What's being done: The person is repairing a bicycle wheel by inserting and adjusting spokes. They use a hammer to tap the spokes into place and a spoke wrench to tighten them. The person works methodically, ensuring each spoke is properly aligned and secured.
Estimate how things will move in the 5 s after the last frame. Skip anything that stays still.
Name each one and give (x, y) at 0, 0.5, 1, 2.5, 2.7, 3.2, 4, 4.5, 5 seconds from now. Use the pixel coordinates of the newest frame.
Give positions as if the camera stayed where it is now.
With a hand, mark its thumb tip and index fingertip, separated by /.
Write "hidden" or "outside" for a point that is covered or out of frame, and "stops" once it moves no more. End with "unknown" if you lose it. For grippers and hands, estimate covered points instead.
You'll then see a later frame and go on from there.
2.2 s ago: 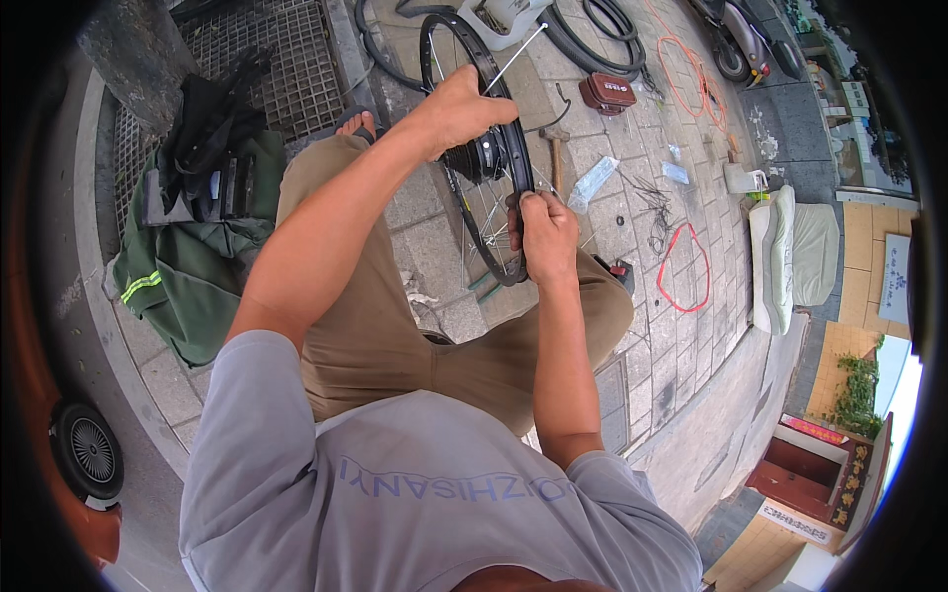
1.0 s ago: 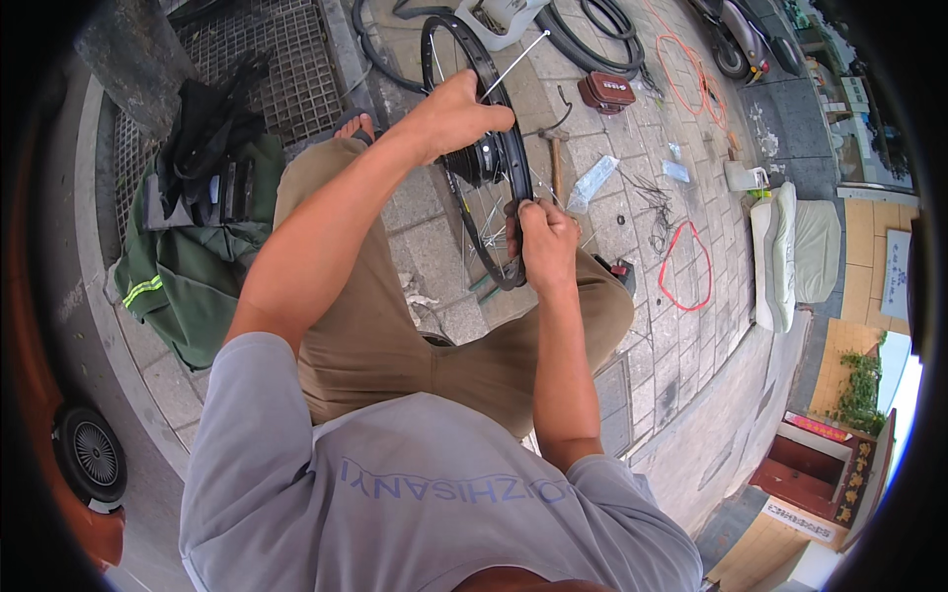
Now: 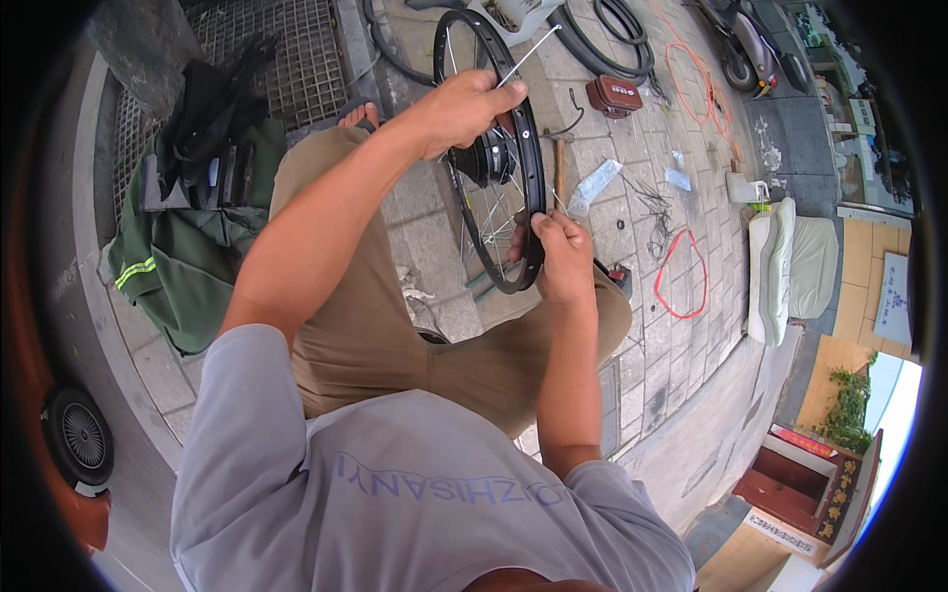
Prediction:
black bicycle wheel with hub motor: (487, 154) (482, 148) (477, 135) (474, 129) (475, 128) (479, 132) stops
silver metal spoke: (524, 61) (523, 61) (629, 38) (434, 103) (437, 106) (444, 141) (461, 128) (469, 128) (456, 119)
left hand: (523, 85)/(503, 110) (523, 86)/(511, 118) (529, 61)/(518, 113) (591, 152)/(564, 143) (592, 152)/(567, 144) (603, 152)/(572, 130) (594, 158)/(575, 129) (594, 162)/(576, 131) (594, 144)/(574, 129)
right hand: (538, 216)/(520, 225) (548, 53)/(535, 65) (689, 38)/(672, 29) (402, 93)/(404, 94) (404, 99)/(402, 98) (417, 145)/(426, 147) (426, 140)/(426, 144) (442, 143)/(438, 155) (410, 125)/(399, 128)

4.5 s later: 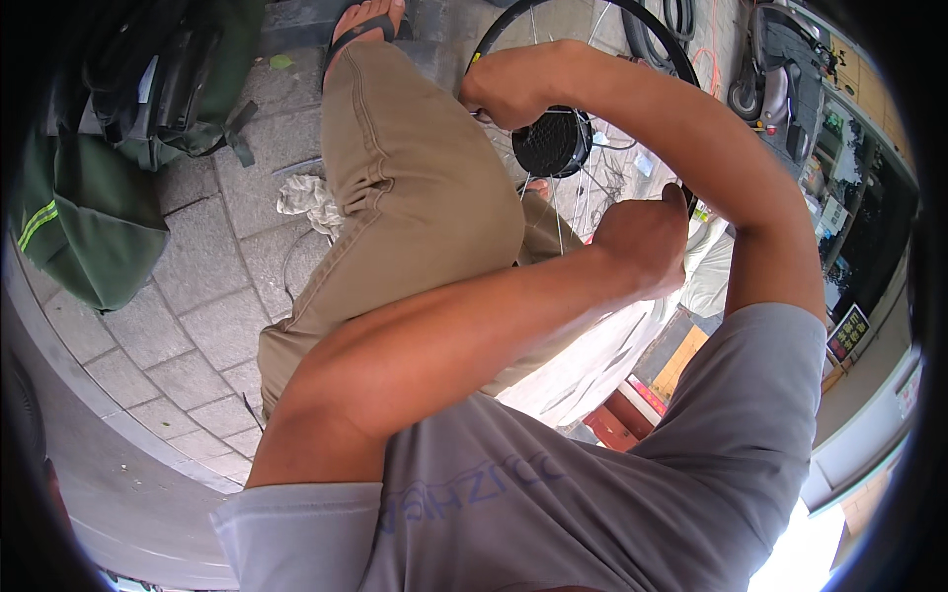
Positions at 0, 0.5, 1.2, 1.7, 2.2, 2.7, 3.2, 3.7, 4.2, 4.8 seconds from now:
silver metal spoke: (541, 111) (538, 101) (532, 95) (544, 95) (542, 97) (539, 100) (517, 95) stops
left hand: (661, 259)/(658, 208) (674, 251)/(660, 210) (669, 247)/(656, 215) (671, 250)/(659, 207) (666, 256)/(654, 214) (667, 251)/(653, 218) (674, 256)/(659, 225) (675, 255)/(659, 224) (682, 257)/(667, 229) (678, 255)/(664, 203)
right hand: (502, 113)/(484, 117) (475, 76)/(453, 67) (476, 78)/(488, 74) (473, 66)/(488, 57) (483, 93)/(493, 87) (490, 79)/(496, 77) (463, 71)/(469, 78) (458, 76)/(466, 89) (444, 79)/(452, 72) (441, 74)/(457, 69)

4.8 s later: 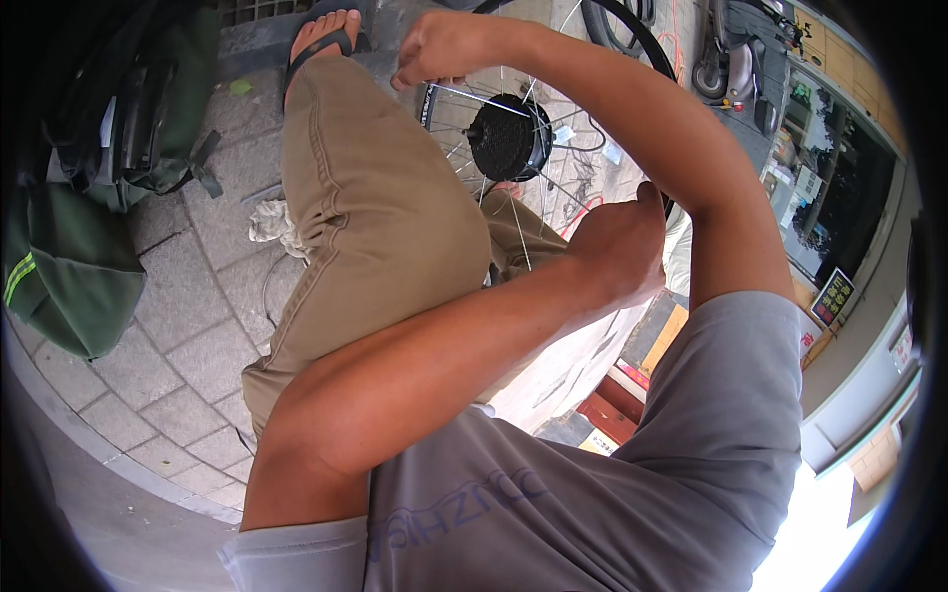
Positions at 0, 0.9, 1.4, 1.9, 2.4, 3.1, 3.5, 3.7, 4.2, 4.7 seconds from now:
silver metal spoke: (477, 98) (472, 100) (480, 105) (482, 107) (470, 108) (465, 108) (428, 120) (463, 100) stops
left hand: (653, 249)/(635, 198) (660, 250)/(640, 222) (652, 261)/(645, 237) (657, 250)/(644, 227) (661, 252)/(640, 217) (650, 247)/(636, 201) (650, 248)/(636, 212) (650, 247)/(638, 209) (651, 251)/(639, 226) (641, 254)/(641, 219)
right hand: (400, 87)/(416, 79) (393, 99)/(410, 100) (398, 99)/(405, 90) (406, 95)/(414, 82) (396, 104)/(413, 107) (446, 106)/(447, 99) (449, 108)/(445, 99) (451, 96)/(446, 86) (392, 88)/(394, 81) (395, 103)/(395, 92)

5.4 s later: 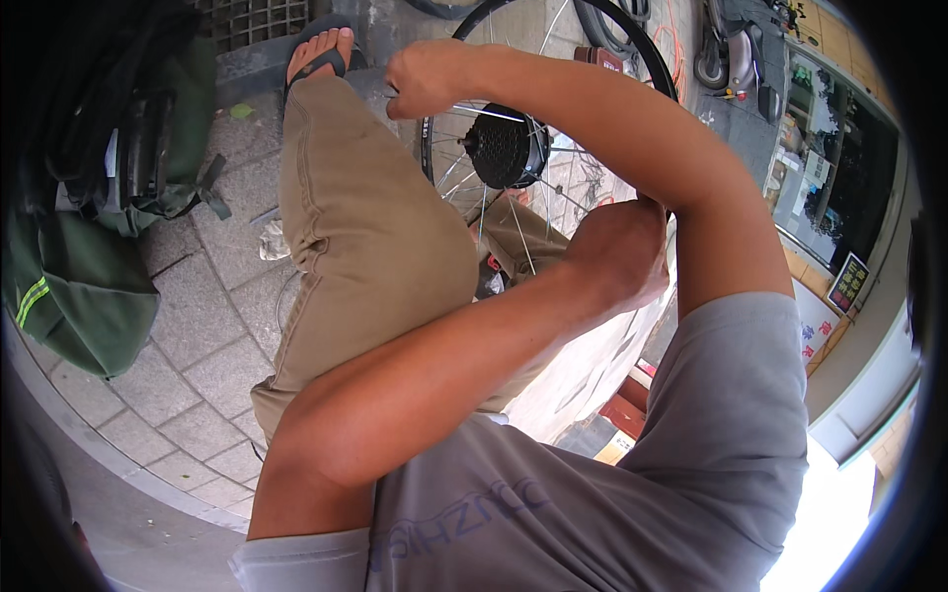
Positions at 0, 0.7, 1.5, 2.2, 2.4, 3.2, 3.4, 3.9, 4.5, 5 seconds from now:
left hand: (647, 253)/(643, 235) (660, 252)/(656, 229) (660, 257)/(655, 239) (655, 255)/(646, 245) (658, 256)/(651, 243) (659, 246)/(640, 208) (660, 241)/(639, 202) (664, 239)/(640, 210) (650, 249)/(636, 198) (649, 249)/(639, 203)
right hand: (407, 106)/(410, 99) (383, 110)/(394, 106) (401, 110)/(391, 99) (400, 124)/(405, 112) (388, 95)/(403, 87) (431, 109)/(430, 108) (437, 107)/(427, 102) (442, 107)/(439, 107) (449, 110)/(451, 107) (460, 114)/(461, 102)

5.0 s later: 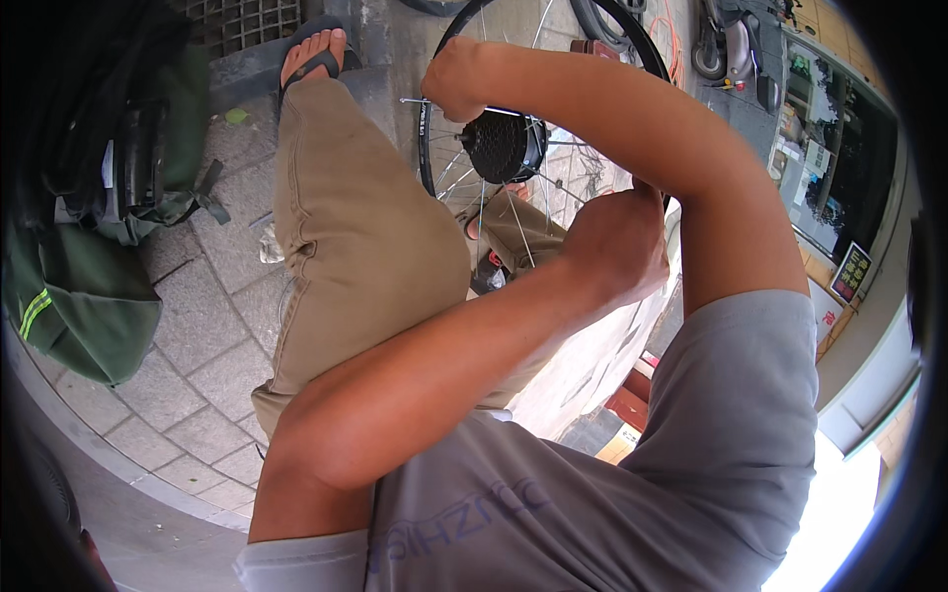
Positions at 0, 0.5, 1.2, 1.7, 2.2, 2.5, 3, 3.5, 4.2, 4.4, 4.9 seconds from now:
black bicycle wheel with hub motor: (514, 142) (521, 156) (524, 147) (531, 145) (538, 146) (536, 145) (536, 147) (533, 146) (538, 146) (544, 151) (534, 152)
silver metal spoke: (468, 108) (477, 113) (494, 122) (498, 119) (573, 148) (593, 153) (584, 153) (588, 151) (579, 125) (599, 137) (611, 175)
left hand: (647, 243)/(636, 196) (645, 239)/(638, 223) (649, 240)/(629, 216) (648, 240)/(627, 208) (644, 233)/(622, 200) (646, 236)/(623, 207) (646, 236)/(621, 202) (646, 237)/(620, 203) (652, 243)/(627, 206) (648, 246)/(624, 206) (639, 238)/(622, 191)
right hand: (453, 112)/(454, 100) (465, 133)/(456, 127) (491, 69)/(488, 66) (554, 126)/(548, 116) (611, 146)/(603, 136) (557, 94)/(554, 84) (589, 114)/(582, 113) (570, 292)/(564, 250) (565, 114)/(557, 120) (581, 125)/(571, 129) (590, 169)/(586, 169)

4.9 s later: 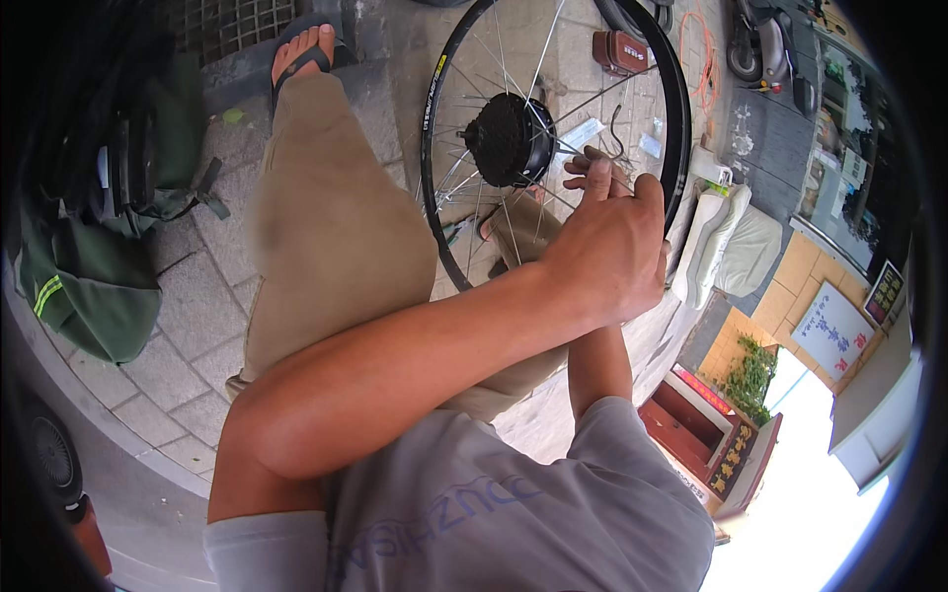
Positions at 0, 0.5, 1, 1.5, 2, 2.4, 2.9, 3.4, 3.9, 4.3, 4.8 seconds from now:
black bicycle wheel with hub motor: (521, 141) (520, 139) (519, 134) (517, 133) (518, 134) (534, 137) (526, 134) (524, 141) (543, 177) (541, 167) (552, 152)
silver metal spoke: (590, 160) (578, 154) (581, 149) (576, 145) (579, 148) (595, 150) (599, 146) (587, 182) (577, 212) (580, 189) (592, 165)
left hand: (648, 245)/(628, 187) (648, 246)/(628, 209) (649, 239)/(626, 207) (642, 254)/(627, 206) (656, 250)/(630, 210) (652, 255)/(628, 206) (656, 240)/(623, 208) (664, 195)/(616, 182) (673, 153)/(654, 149) (671, 143)/(656, 142) (665, 115)/(636, 118)
right hand: (589, 161)/(588, 161) (595, 161)/(588, 161) (596, 169)/(587, 168) (597, 171)/(585, 173) (617, 186)/(600, 187) (621, 182)/(590, 168) (652, 204)/(620, 186) (627, 185)/(599, 170) (578, 182)/(568, 173) (576, 163)/(562, 164) (569, 153)/(576, 163)

